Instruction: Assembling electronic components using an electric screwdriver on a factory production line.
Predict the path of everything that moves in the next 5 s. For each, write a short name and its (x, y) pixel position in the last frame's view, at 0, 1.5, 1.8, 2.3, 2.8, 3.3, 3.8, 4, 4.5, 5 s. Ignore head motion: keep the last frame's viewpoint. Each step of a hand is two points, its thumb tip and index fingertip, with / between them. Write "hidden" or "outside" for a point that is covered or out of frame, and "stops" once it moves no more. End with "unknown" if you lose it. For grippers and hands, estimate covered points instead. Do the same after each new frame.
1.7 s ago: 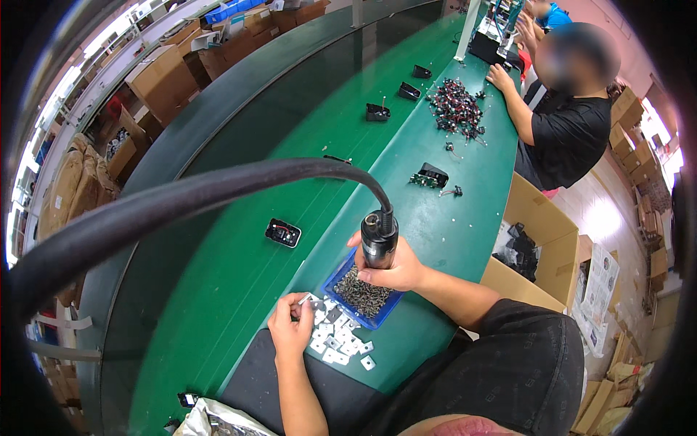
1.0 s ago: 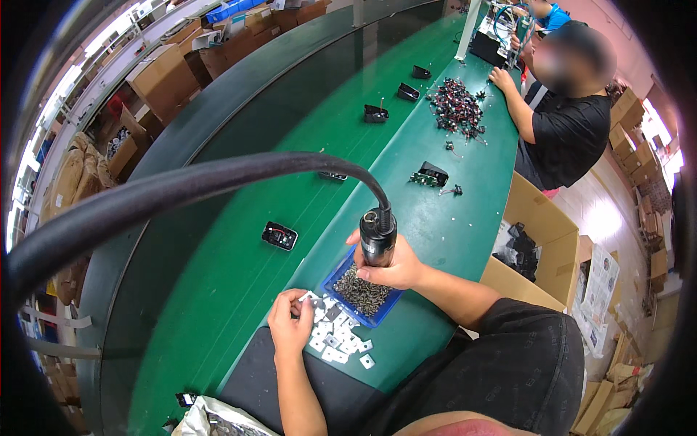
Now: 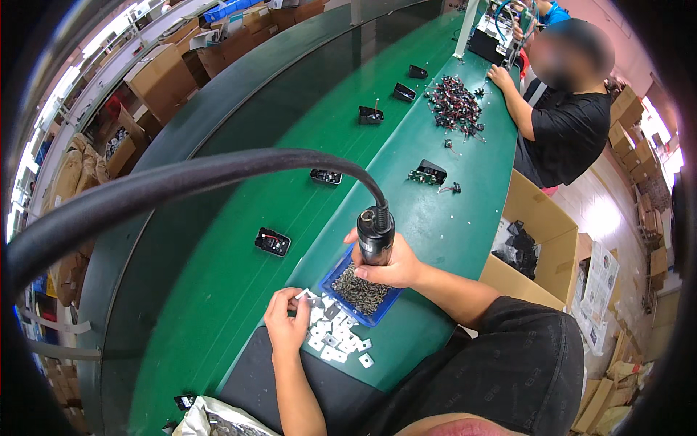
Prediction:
black corded electric screwdriver: (375, 237) (377, 237) (376, 237) (375, 236) (376, 236) (377, 236) (377, 236) (380, 236) (391, 227) (375, 222)
small metal plate with hole: (301, 294) (306, 298) (306, 298) (305, 291) (300, 291) (299, 291) (297, 290) (299, 291) (299, 282) (236, 277)
left hand: (304, 299)/(299, 295) (308, 302)/(304, 298) (310, 302)/(305, 298) (306, 298)/(301, 292) (300, 296)/(295, 294) (301, 296)/(295, 295) (297, 296)/(292, 292) (299, 295)/(294, 293) (298, 287)/(293, 286) (237, 284)/(233, 285)
right hand: (356, 275)/(348, 239) (358, 277)/(348, 241) (357, 277)/(349, 241) (357, 275)/(347, 240) (357, 276)/(349, 240) (357, 276)/(349, 240) (356, 276)/(347, 242) (359, 276)/(350, 242) (364, 270)/(355, 231) (354, 256)/(348, 222)

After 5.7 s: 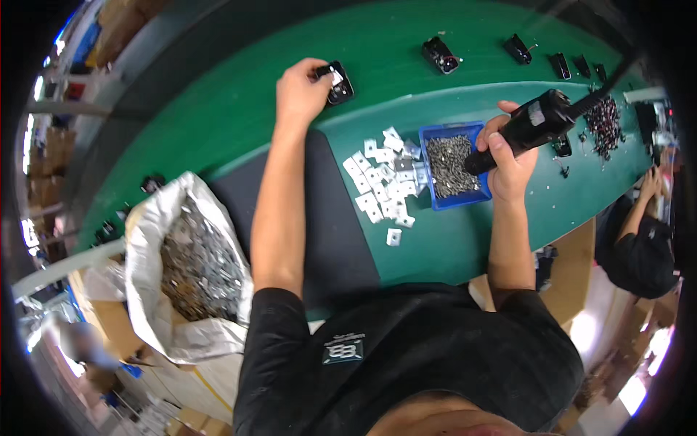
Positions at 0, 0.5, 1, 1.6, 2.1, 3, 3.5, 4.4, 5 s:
black corded electric screwdriver: (525, 129) (556, 170) (558, 187) (563, 204) (555, 205) (560, 205) (553, 211) (384, 165) (351, 167)
black plastic housing with wiring: (335, 83) (316, 182) (316, 182) (316, 182) (316, 182) (316, 182) (316, 182) (327, 182) (326, 181)
small metal plate with hole: (334, 76) (315, 178) (315, 178) (315, 178) (315, 178) (315, 178) (315, 178) (320, 177) (314, 178)
left hand: (328, 80)/(322, 70) (318, 182)/(300, 153) (465, 199)/(464, 182) (472, 213)/(468, 186) (476, 214)/(470, 187) (466, 209)/(460, 189) (463, 213)/(456, 194) (350, 198)/(320, 149) (358, 191)/(331, 148)
right hand: (487, 134)/(500, 102) (588, 177)/(593, 117) (601, 205)/(606, 142) (614, 232)/(620, 177) (599, 249)/(620, 202) (608, 242)/(621, 192) (595, 258)/(616, 211) (397, 161)/(398, 108) (344, 169)/(355, 108)

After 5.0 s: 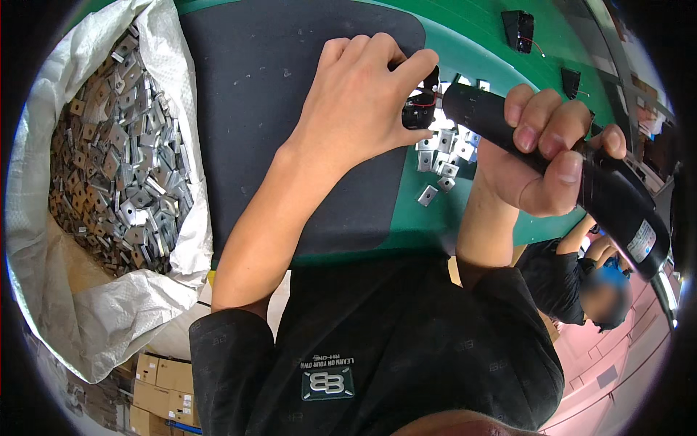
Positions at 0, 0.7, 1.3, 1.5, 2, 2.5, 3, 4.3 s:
black corded electric screwdriver: (561, 158) (592, 217) (593, 220) (594, 204) (596, 208) (596, 253) (597, 240) (586, 304)
black plastic housing with wiring: (418, 98) (419, 93) outside outside stops
black plastic housing with wiring: (518, 31) (518, 31) (518, 31) (518, 31) (518, 31) (518, 31) (498, 12) (399, 97)
small metal plate with hole: (412, 87) (416, 85) outside outside stops
small metal plate with hole: hidden hidden hidden hidden (462, 112) (504, 30) (496, 8) (400, 92)
left hand: (417, 124)/(433, 60) (418, 125)/(423, 60) (430, 16)/outside (456, 101)/(466, 81) (446, 113)/(454, 99) (486, 35)/(473, 24) (492, 1)/outside (496, 217)/(505, 208)
right hand: (570, 164)/(623, 140) (597, 242)/(641, 212) (595, 216)/(617, 201) (593, 196)/(615, 179) (597, 204)/(620, 181) (602, 275)/(623, 251) (596, 260)/(621, 235) (588, 337)/(620, 317)

